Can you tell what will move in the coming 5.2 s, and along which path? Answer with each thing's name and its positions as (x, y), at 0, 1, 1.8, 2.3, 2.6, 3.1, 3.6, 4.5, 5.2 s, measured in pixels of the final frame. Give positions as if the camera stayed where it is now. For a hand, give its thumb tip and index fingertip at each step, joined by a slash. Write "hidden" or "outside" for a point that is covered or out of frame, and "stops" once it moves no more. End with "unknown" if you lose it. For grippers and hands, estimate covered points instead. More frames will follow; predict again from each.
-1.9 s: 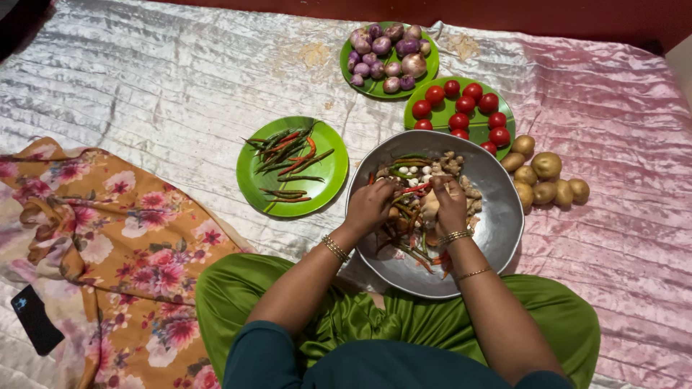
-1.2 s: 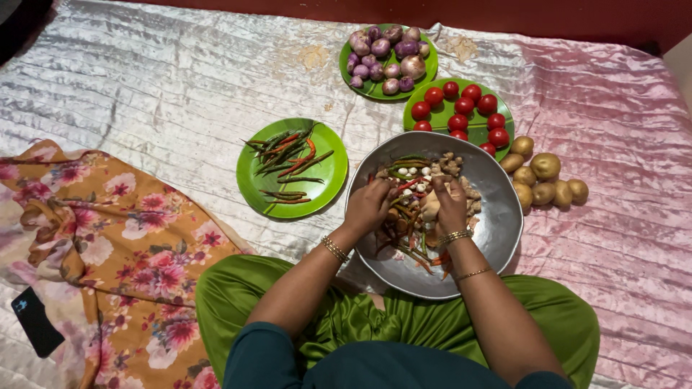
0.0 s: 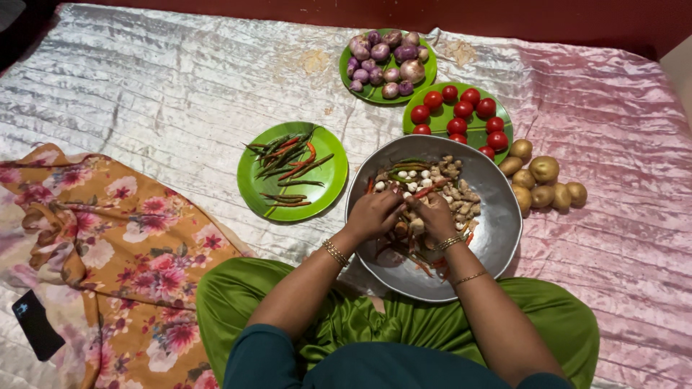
large pale ginger piece: (416, 224) hidden (396, 213) (396, 215) (395, 215) (405, 209) (429, 196) (447, 184) hidden
red chili: (423, 193) hidden hidden hidden hidden hidden (293, 170) stops
left hand: (403, 208)/(400, 200) (396, 213)/(397, 192) (297, 152)/(297, 150) (278, 168)/(274, 167) (281, 170)/(276, 170) (290, 169)/(275, 165) (380, 190)/(384, 177) (398, 203)/(392, 194) (407, 193)/(399, 189)
right hand: (410, 198)/(410, 200) (405, 208)/(404, 199) (403, 204)/(407, 203) (402, 205)/(407, 204) (401, 205)/(405, 206) (407, 201)/(413, 199) (421, 191)/(424, 190) (452, 187)/(462, 182) (413, 197)/(414, 204)

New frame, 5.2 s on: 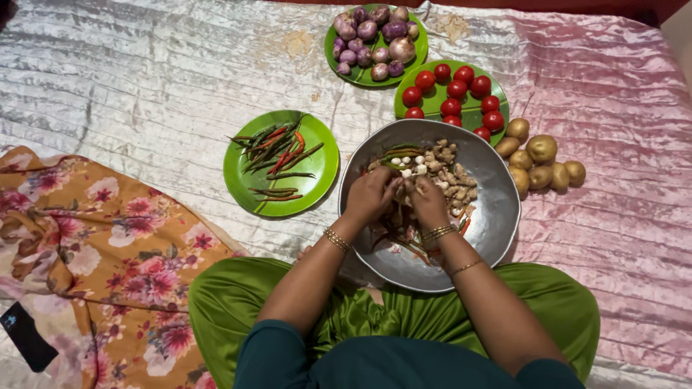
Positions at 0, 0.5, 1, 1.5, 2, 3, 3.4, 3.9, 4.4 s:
large pale ginger piece: hidden hidden hidden (402, 195) (408, 196) (435, 183) (410, 204) (422, 192) (437, 180)
long green chili: hidden hidden hidden (371, 152) (398, 181) (404, 175) (403, 180) (406, 177) (395, 168)
left hand: (400, 181)/(392, 178) (394, 178)/(389, 174) (367, 157)/(363, 162) (352, 149)/(352, 153) (392, 190)/(393, 180) (395, 183)/(389, 179) (397, 192)/(394, 183) (395, 184)/(392, 178) (380, 174)/(377, 169)
right hand: (407, 184)/(408, 191) (396, 197)/(401, 191) (396, 195)/(402, 189) (403, 184)/(407, 185) (411, 180)/(408, 177) (446, 164)/(442, 167) (405, 185)/(401, 181) (427, 171)/(425, 165) (447, 165)/(444, 166)

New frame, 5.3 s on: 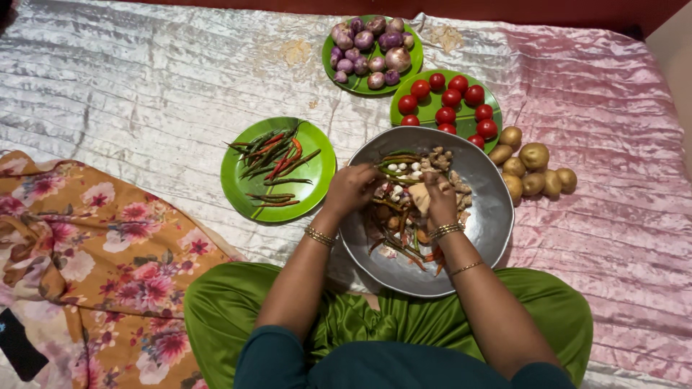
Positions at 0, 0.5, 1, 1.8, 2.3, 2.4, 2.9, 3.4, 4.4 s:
large pale ginger piece: (419, 196) (409, 206) (422, 190) (406, 205) (410, 201) (410, 200) (408, 200) stops
long green chili: (399, 179) (397, 186) (382, 168) (391, 181) (385, 176) (380, 171) (387, 176) (387, 175) (377, 170)
left hand: (381, 184)/(380, 177) (388, 193)/(388, 186) (367, 173)/(367, 167) (374, 191)/(382, 180) (366, 175)/(367, 169) (361, 168)/(361, 165) (370, 175)/(368, 172) (365, 172)/(365, 171) (358, 163)/(357, 166)
right hand: (429, 175)/(423, 176) (409, 182)/(404, 182) (434, 170)/(427, 172) (406, 184)/(406, 187) (411, 182)/(413, 183) (411, 181)/(413, 182) (413, 180)/(408, 184) (409, 181)/(403, 182) (407, 188)/(406, 184)

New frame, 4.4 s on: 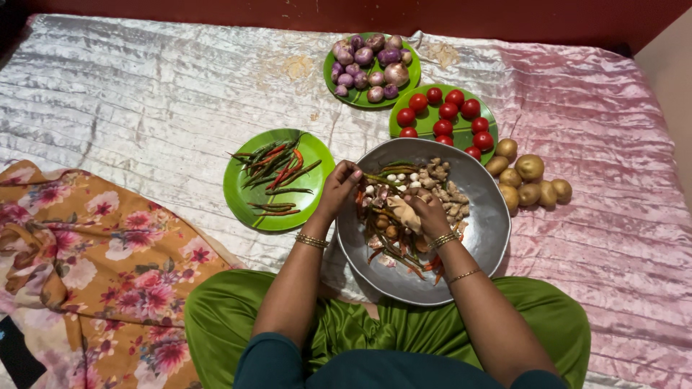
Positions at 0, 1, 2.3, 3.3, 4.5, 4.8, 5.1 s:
large pale ginger piece: (404, 213) (405, 217) (401, 224) (395, 225) (402, 222) stops
long green chili: (377, 179) (361, 173) (391, 197) (389, 199) (320, 157) (303, 191) (300, 192)
left hand: (359, 173)/(358, 175) (341, 162)/(344, 165) (395, 193)/(391, 188) (388, 192)/(386, 188) (293, 156)/(300, 156) (273, 167)/(279, 169) (269, 175)/(274, 177)
right hand: (407, 197)/(406, 194) (412, 206)/(407, 207) (398, 201)/(392, 199) (394, 204)/(391, 202) (406, 201)/(402, 203) stops

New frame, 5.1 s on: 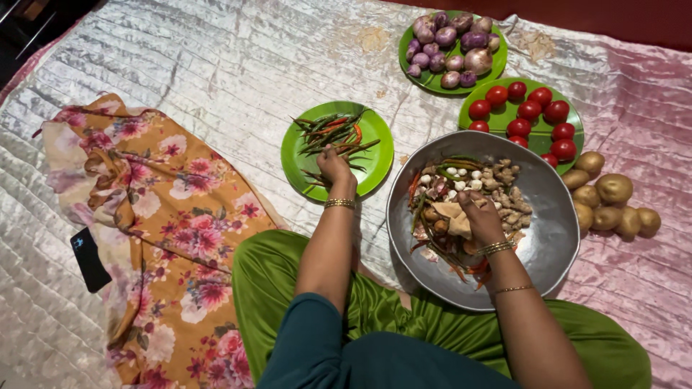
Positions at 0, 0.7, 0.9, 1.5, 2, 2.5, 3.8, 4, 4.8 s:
large pale ginger piece: (454, 217) (466, 207) (466, 207) (465, 209) (464, 208) (464, 209) (477, 196) (476, 191) (458, 225)
orange-red chili: (414, 185) (414, 185) (414, 185) hidden hidden hidden (447, 183) (446, 189) (457, 197)
left hand: (328, 145)/(331, 147) (342, 133)/(332, 129) (392, 135)/(390, 127) (428, 181)/(436, 163) (420, 180)/(435, 157) (421, 178)/(427, 158) (430, 178)/(433, 162) (438, 187)/(445, 173) (449, 193)/(453, 188)
right hand: (461, 195)/(457, 199) (481, 183)/(472, 191) (482, 185)/(471, 193) (480, 187)/(472, 191) (479, 186)/(470, 193) (479, 186)/(476, 186) (492, 183)/(495, 182) (485, 186)/(491, 179) (456, 204)/(453, 199)

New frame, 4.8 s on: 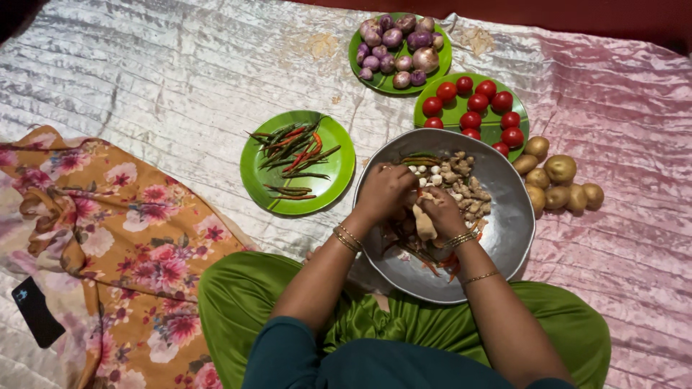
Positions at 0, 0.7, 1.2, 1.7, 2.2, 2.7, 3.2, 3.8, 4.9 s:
large pale ginger piece: (424, 220) (427, 214) (430, 210) (432, 209) (433, 209) (432, 211) (435, 205) (431, 210) (431, 212)
orange-red chili: (418, 194) (420, 172) (439, 185) (438, 180) (433, 184) (435, 184) hidden hidden (420, 192)
left hand: (409, 192)/(413, 187) (405, 167)/(400, 162) (419, 186)/(413, 180) (419, 185)/(414, 179) (420, 188)/(415, 184) (421, 191)/(416, 186) (414, 176)/(409, 174) (424, 195)/(419, 190) (425, 196)/(418, 189)
right hand: (419, 201)/(416, 196) (422, 190)/(423, 184) (430, 185)/(427, 183) (435, 182)/(433, 181) (436, 182)/(434, 183) (435, 184)/(434, 184) (440, 179)/(440, 174) (432, 185)/(431, 182) (430, 186)/(431, 180)

